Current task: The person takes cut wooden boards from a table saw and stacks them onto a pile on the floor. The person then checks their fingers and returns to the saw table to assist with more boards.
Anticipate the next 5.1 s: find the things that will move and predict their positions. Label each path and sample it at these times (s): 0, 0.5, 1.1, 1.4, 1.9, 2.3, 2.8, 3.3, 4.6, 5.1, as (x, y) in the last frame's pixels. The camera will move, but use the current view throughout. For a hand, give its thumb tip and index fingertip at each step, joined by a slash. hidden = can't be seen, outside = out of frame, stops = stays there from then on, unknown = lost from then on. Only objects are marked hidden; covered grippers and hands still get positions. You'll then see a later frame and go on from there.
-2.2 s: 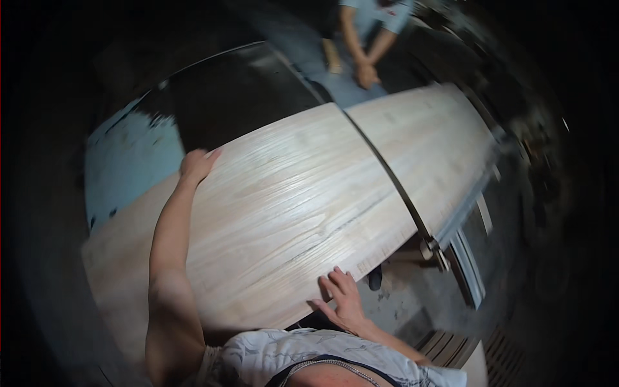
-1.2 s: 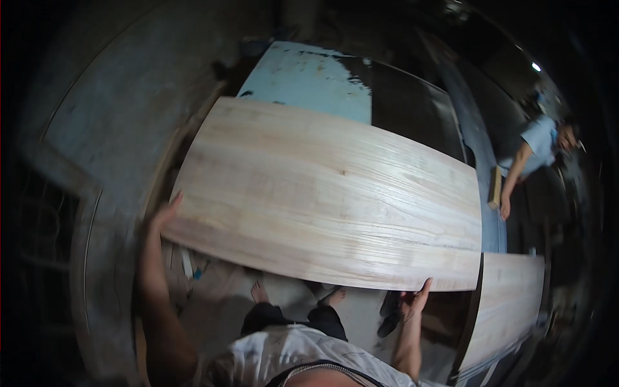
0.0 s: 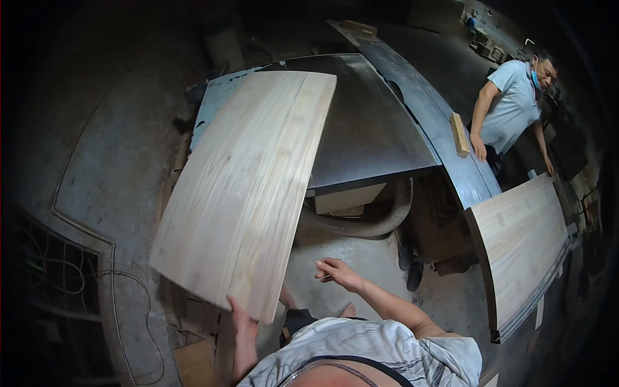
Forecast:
pale wooden boards with a dark streak: (247, 174) (279, 129) (285, 123) stops
pale wooden boards with a yellow stripe: (522, 247) (522, 247) (522, 247) (510, 261) (506, 248) (522, 246) (518, 253) (502, 292) outside outside
left hand: (228, 298)/(242, 291) (261, 189)/(277, 193) (443, 291)/(430, 295) (457, 300)/(448, 298) (429, 291)/(424, 291) (416, 290)/(413, 291) (416, 274)/(404, 278) (389, 248)/(379, 254) (546, 305)/(534, 294) (527, 336)/(518, 327)
right hand: (321, 261)/(317, 266) (421, 299)/(412, 301) (489, 357)/(489, 358) (477, 348)/(483, 345) (516, 336)/(519, 333) (562, 288)/(556, 283) (561, 296)/(557, 288) (551, 358)/(550, 346) outside outside

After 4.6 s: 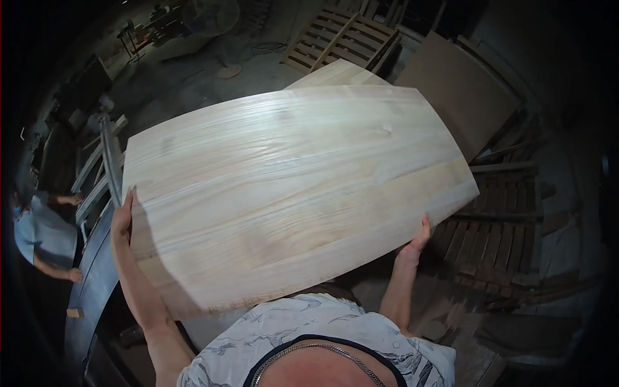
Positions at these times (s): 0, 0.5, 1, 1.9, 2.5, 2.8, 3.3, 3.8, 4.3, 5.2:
pale wooden boards with a yellow stripe: (295, 189) (320, 144) (334, 119) (314, 111) (317, 104) (308, 99) (316, 111) (314, 116) (314, 100) (322, 95)
left hand: (130, 191)/(136, 209) (201, 136)/(199, 153) (209, 134)/(204, 153) (220, 139)/(221, 159) (238, 143)/(240, 157) (245, 134)/(243, 151) (240, 134)/(246, 148) (238, 128)/(244, 143) (249, 139)/(247, 161) (279, 64)/(266, 65)
right hand: (426, 215)/(414, 203) (432, 178)/(426, 174) (418, 120)/(412, 120) (373, 101)/(367, 105) (379, 104)/(375, 119) (378, 98)/(376, 109) (363, 109)/(360, 120) (350, 109)/(350, 122) (357, 112)/(351, 119) (370, 100)/(370, 109)

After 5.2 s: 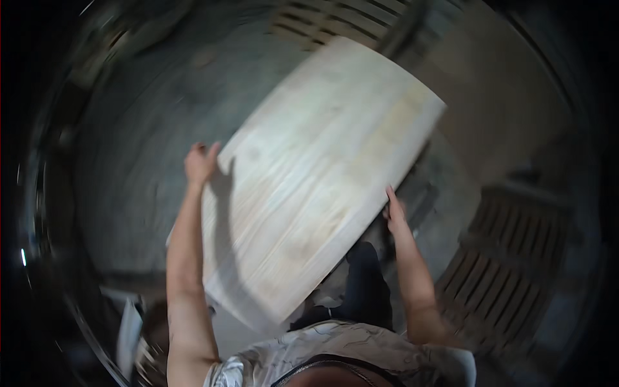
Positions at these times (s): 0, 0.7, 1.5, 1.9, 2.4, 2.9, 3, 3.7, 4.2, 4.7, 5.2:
pale wooden boards with a yellow stripe: (305, 179) (328, 153) (301, 177) (279, 227) stops
left hand: (217, 149)/(201, 150) (302, 80)/(274, 86) (308, 253)/(294, 235) (229, 346)/(229, 351) (289, 366)/(292, 370) outside outside outside outside outside outside
right hand: (387, 189)/(385, 201) (396, 157)/(409, 162) (415, 151)/(429, 155) (392, 227)/(399, 224) (306, 293)/(310, 278) (379, 347)/(382, 347) (389, 353)/(392, 354) (285, 380)/(290, 378) (252, 385)/(256, 386) outside outside

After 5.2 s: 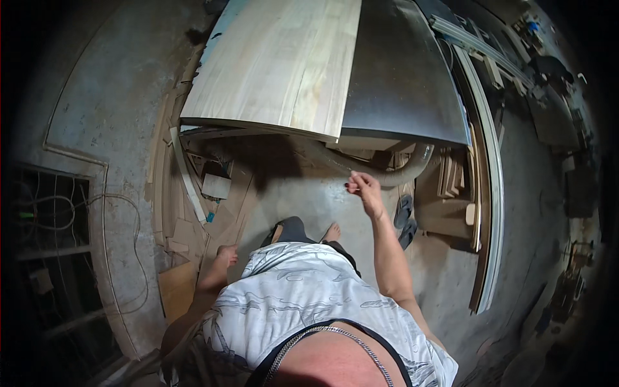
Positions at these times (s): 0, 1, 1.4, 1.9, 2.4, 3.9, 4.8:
pale wooden boards with a dark streak: (280, 58) (274, 49) (331, 115) (381, 178) (355, 130) (359, 162) (381, 306)
left hand: (237, 243)/(237, 247) (200, 175)/(206, 183) (243, 142)/(261, 148) (344, 236)/(345, 239) (338, 118)/(338, 117) outside/(323, 4) (552, 155)/(549, 149)
right hand: (353, 174)/(350, 180) (329, 145)/(326, 152) (410, 219)/(399, 223) (337, 295)/(339, 286) (362, 290)/(354, 271) (332, 283)/(323, 269) (248, 311)/(265, 304)

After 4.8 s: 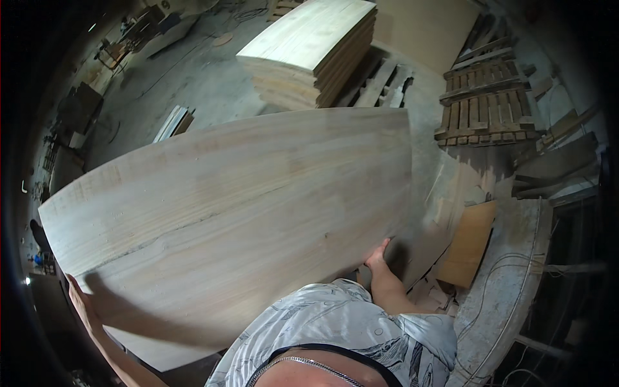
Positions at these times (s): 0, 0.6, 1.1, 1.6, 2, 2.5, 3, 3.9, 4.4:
pale wooden boards with a dark streak: (232, 223) (275, 142) (290, 113) (280, 93) (279, 71) (287, 48) (305, 59) (306, 72) (297, 59)
left hand: (68, 277)/(69, 269) (74, 211)/(84, 182) (94, 154)/(97, 135) (104, 132)/(107, 128) (120, 92)/(121, 102) (182, 40)/(189, 54) (215, 53)/(211, 78) (226, 66)/(226, 89) (235, 66)/(238, 86)
right hand: (389, 237)/(371, 233) (426, 191)/(413, 178) (429, 153)/(419, 142) (410, 101)/(401, 95) (406, 74)/(393, 72) (393, 22)/(383, 27) (383, 14)/(379, 25) (377, 20)/(387, 29) (362, 42)/(362, 55)

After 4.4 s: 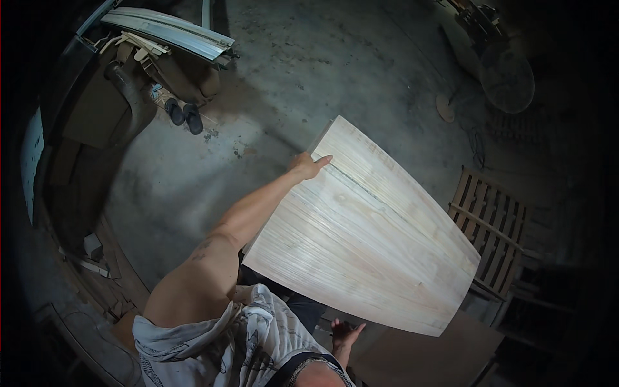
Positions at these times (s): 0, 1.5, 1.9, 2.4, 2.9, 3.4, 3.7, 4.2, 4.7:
pale wooden boards with a dark streak: (368, 232) (371, 245) (363, 245) (383, 256) (383, 262) (372, 243) stops
left hand: (332, 160)/(306, 161) (373, 150)/(362, 127) (362, 146)/(339, 132) (447, 217)/(444, 199) (453, 240)/(446, 218) (444, 268)/(458, 254) (341, 228)/(353, 206) (106, 274)/(105, 277) (137, 268)/(142, 272)
right hand: (364, 322)/(347, 317) (321, 287)/(313, 281) (316, 287)/(304, 281) (411, 336)/(395, 330) (423, 327)/(414, 323) (414, 341)/(408, 333) (380, 347)/(376, 343) (243, 182)/(242, 191) (158, 199)/(164, 189)

